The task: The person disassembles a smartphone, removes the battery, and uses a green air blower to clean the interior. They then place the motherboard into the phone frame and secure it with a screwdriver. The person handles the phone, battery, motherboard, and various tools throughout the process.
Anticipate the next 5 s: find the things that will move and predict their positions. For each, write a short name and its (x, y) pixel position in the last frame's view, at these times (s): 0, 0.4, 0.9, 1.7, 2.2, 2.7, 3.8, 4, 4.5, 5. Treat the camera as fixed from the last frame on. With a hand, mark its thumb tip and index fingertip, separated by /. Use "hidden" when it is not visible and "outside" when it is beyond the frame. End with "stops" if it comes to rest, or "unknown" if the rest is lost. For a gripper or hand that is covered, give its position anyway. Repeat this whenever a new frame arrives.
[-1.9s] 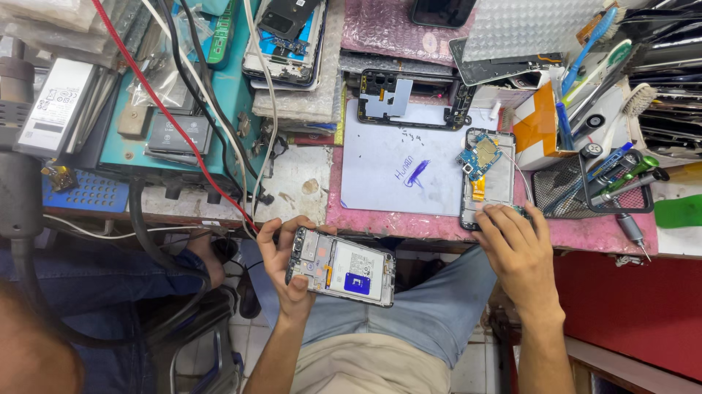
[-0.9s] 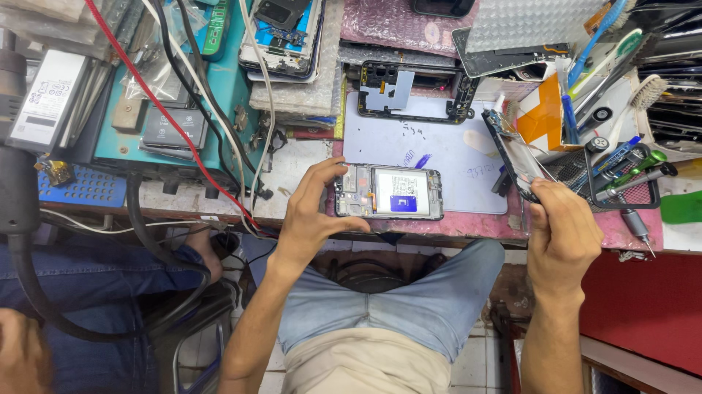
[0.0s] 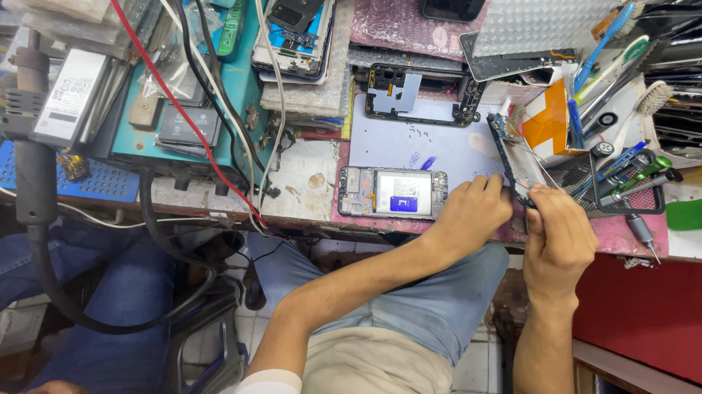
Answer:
phone frame with white battery: (392, 194) (392, 194) (392, 194) (388, 200) (375, 302) (412, 339) (381, 303) (379, 311) (375, 317) (371, 326)
grey phone frame without battery: (518, 162) (500, 180) (492, 181) stops
blue motherboard with orange flex cable: (506, 129) (494, 138) (489, 135) stops
small metal razor blade: hidden (422, 228) (432, 257) (493, 270) (477, 288) hidden (429, 275) (428, 276) (404, 266) (390, 278)
left hand: (490, 210)/(494, 201) (410, 235)/(408, 232) (418, 262)/(420, 255) (379, 231)/(344, 165) (325, 252)/(372, 231) (381, 304)/(415, 306) (346, 261)/(390, 248) (344, 252)/(391, 252) (345, 266)/(387, 265) (354, 289)/(387, 281)
right hand: (527, 201)/(537, 195) (492, 228)/(496, 212) (439, 261)/(442, 249) (501, 272)/(499, 264) (478, 286)/(475, 277) (440, 299)/(446, 287) (418, 281)/(430, 259) (425, 280)/(442, 258) (417, 272)/(424, 258) (409, 285)/(403, 273)

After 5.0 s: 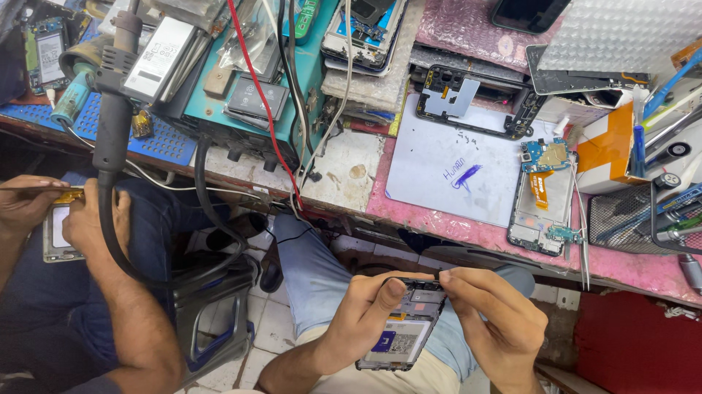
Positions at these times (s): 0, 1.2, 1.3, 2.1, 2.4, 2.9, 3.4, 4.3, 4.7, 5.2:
phone frame with white battery: (404, 325) (387, 326) (387, 326) (394, 338) (393, 336) (385, 326) (386, 327) (389, 325) (379, 323) (371, 325)
left hand: (400, 283)/(429, 282) (397, 286)/(409, 280) (396, 289)/(407, 281) (402, 307)/(410, 298) (410, 321)/(414, 297) (405, 302)/(406, 285) (406, 303)/(405, 286) (408, 307)/(409, 291) (399, 300)/(399, 286) (391, 297)/(391, 286)
right hand: (452, 290)/(449, 276) (443, 299)/(420, 277) (440, 303)/(418, 279) (437, 303)/(418, 291) (438, 302)/(421, 292) (428, 298)/(417, 282) (428, 302)/(411, 281) (425, 295)/(415, 290) (425, 298)/(410, 282) (411, 303)/(408, 289)

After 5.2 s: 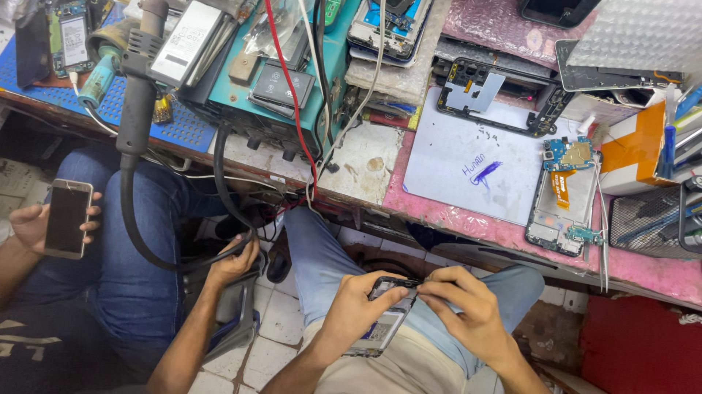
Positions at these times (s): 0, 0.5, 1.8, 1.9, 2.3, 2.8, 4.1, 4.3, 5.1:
phone frame with white battery: (382, 318) (376, 314) (387, 291) (389, 291) (384, 289) (384, 289) (401, 270) (398, 274) (400, 276)
small metal razor blade: hidden hidden (424, 297) (424, 297) (430, 290) (430, 297) hidden hidden (605, 247)
left hand: (403, 292)/(403, 281) (395, 288)/(395, 278) (352, 255)/(391, 259) (354, 255)/(396, 260) (347, 248)/(398, 250) (348, 247)/(399, 246) (387, 267)/(399, 245) (386, 268)/(397, 248) (387, 269)/(402, 253)
right hand: (424, 298)/(422, 284) (380, 166)/(377, 159) (410, 299)/(409, 284) (411, 299)/(409, 284) (433, 294)/(425, 279) (424, 299)/(420, 287) (513, 288)/(507, 278) (588, 271)/(583, 260) (605, 257)/(606, 238)

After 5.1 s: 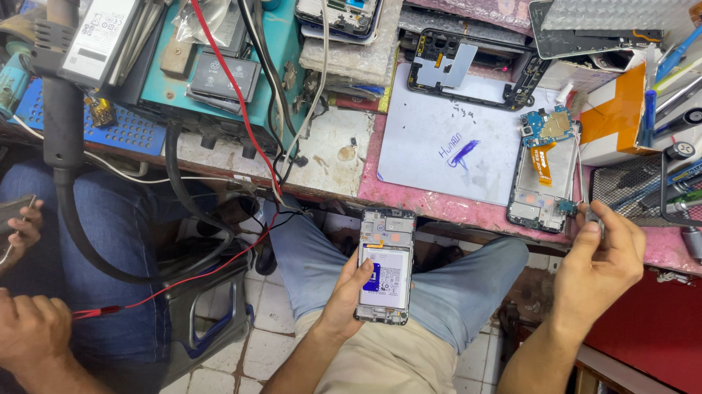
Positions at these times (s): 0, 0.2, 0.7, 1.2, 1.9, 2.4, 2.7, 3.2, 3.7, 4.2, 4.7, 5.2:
phone frame with white battery: (385, 266) (386, 264) (386, 265) (388, 265) (400, 255) (399, 257) (395, 256) (396, 255) (392, 249) (365, 236) (362, 239) (369, 240)
blue motherboard with orange flex cable: (545, 127) (545, 127) (545, 127) (545, 127) (545, 127) (541, 124) (559, 117) (561, 124) (550, 128) stops
small metal razor blade: (593, 220) (590, 219) (587, 217) (587, 224) (582, 248) hidden hidden hidden (488, 237) (422, 280) (417, 271) (405, 280)
left hand: (370, 261)/(386, 242) (371, 259)/(387, 240) (371, 259)/(388, 240) (373, 258)/(390, 240) (384, 252)/(404, 230) (384, 251)/(403, 233) (382, 249)/(399, 231) (382, 250)/(400, 231) (370, 243)/(394, 221) (337, 237)/(369, 209) (346, 246)/(361, 214) (366, 245)/(375, 216)
right hand: (594, 230)/(594, 210) (590, 228)/(589, 206) (568, 216)/(588, 203) (572, 222)/(589, 207) (569, 244)/(581, 232) (517, 149)/(547, 128) (550, 147)/(560, 135) (555, 152)/(564, 146) (489, 241)/(501, 222) (423, 287)/(430, 273) (424, 279)/(425, 264) (422, 289)/(408, 275)

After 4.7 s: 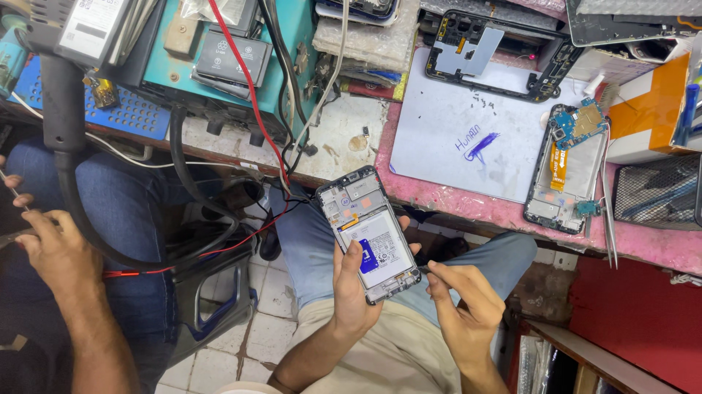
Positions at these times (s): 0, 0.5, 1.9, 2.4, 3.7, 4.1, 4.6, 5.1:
phone frame with white battery: (369, 234) (376, 236) (386, 246) (388, 249) (382, 252) (386, 258) stops
small metal razor blade: (424, 269) (412, 277) (486, 179) stops
long metal tweezers: (609, 218) (609, 218) (609, 218) (609, 210) (479, 348) (469, 304) (464, 279) (465, 286)
left hand: (353, 242)/(368, 208) (373, 242)/(383, 211) (384, 250)/(391, 224) (385, 252)/(391, 223) (380, 257)/(386, 225) (382, 268)/(395, 235) stops
right hand: (432, 278)/(434, 263) (428, 287)/(415, 273) (488, 188)/(495, 176) (600, 252)/(617, 240) (439, 313)/(445, 307) (434, 299)/(431, 290) (435, 287)/(434, 278) (433, 292)/(433, 283)

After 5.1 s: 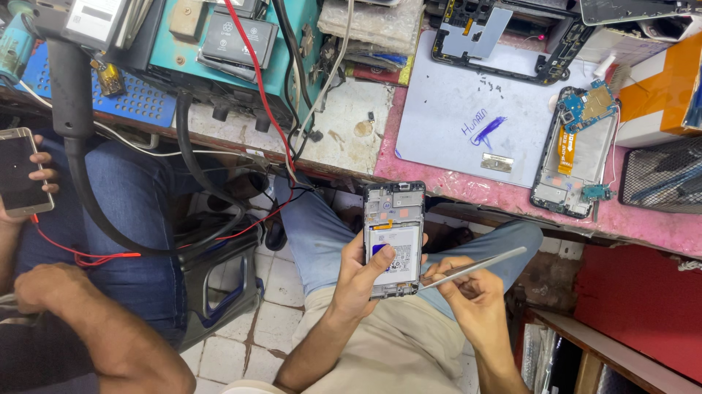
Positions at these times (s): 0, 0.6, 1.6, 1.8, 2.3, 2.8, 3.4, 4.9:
phone frame with white battery: (394, 240) (396, 241) (401, 254) (401, 252) (390, 239) (379, 231) (373, 231) (402, 242)
long metal tweezers: (473, 268) (470, 265) (471, 268) (470, 265) (477, 267) (493, 269) (431, 312) (620, 187)
left hand: (390, 248)/(403, 223) (392, 248)/(404, 223) (401, 270)/(409, 240) (399, 265)/(408, 236) (390, 247)/(399, 222) (377, 233)/(382, 209) (373, 236)/(379, 213) (401, 243)/(409, 217)
right hand: (438, 279)/(438, 270) (440, 280)/(439, 273) (442, 287)/(438, 280) (441, 283)/(438, 278) (447, 281)/(448, 273) (460, 297)/(466, 272) (407, 277)/(417, 266) (616, 221)/(628, 220)

